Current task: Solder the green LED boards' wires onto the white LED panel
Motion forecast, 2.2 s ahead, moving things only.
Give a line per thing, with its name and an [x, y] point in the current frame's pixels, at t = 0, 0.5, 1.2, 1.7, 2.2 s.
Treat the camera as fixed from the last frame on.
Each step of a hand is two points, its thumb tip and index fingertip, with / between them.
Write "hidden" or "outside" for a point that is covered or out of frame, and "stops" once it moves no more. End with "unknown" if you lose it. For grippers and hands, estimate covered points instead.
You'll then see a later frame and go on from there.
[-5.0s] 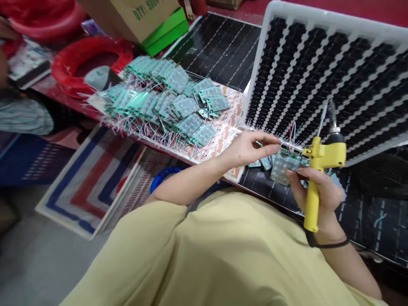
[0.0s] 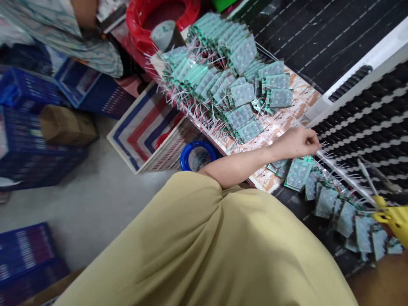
green LED board with wires: hidden hidden [333, 221] [344, 239] [351, 243]
left hand: [320, 146]/[316, 151] [265, 113]/[267, 116] [390, 214]/[365, 198] [378, 231]/[368, 221] [394, 238]/[353, 214]

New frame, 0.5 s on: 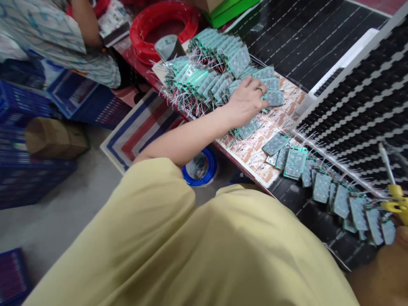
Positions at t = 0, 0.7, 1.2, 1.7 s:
green LED board with wires: hidden [327, 190] [339, 209] [345, 211]
left hand: [259, 109]/[261, 112] [368, 167]/[349, 163] [366, 195]/[358, 191] [378, 196]/[344, 186]

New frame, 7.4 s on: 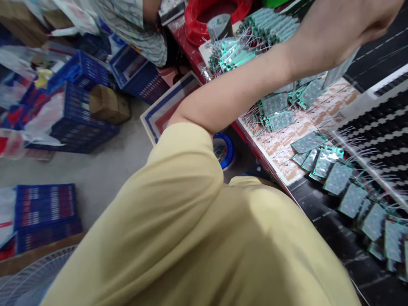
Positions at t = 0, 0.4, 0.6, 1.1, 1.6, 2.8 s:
green LED board with wires: [339, 70] [404, 222] [406, 238] outside outside [390, 238]
left hand: [390, 7]/[364, 34] outside outside outside/[388, 224] outside outside

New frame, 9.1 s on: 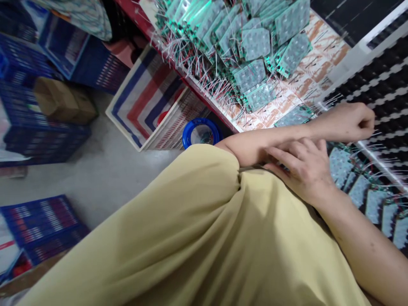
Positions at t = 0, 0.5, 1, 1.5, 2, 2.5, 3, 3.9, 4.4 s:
green LED board with wires: [340, 166] [337, 166] [338, 167] [337, 168] [339, 165] [338, 167] [339, 166] [331, 162] [329, 162]
right hand: [266, 163]/[266, 150] [249, 150]/[252, 146] [258, 153]/[263, 159] [327, 186]/[331, 180] [324, 203]/[325, 200] [235, 178]/[233, 154] unknown

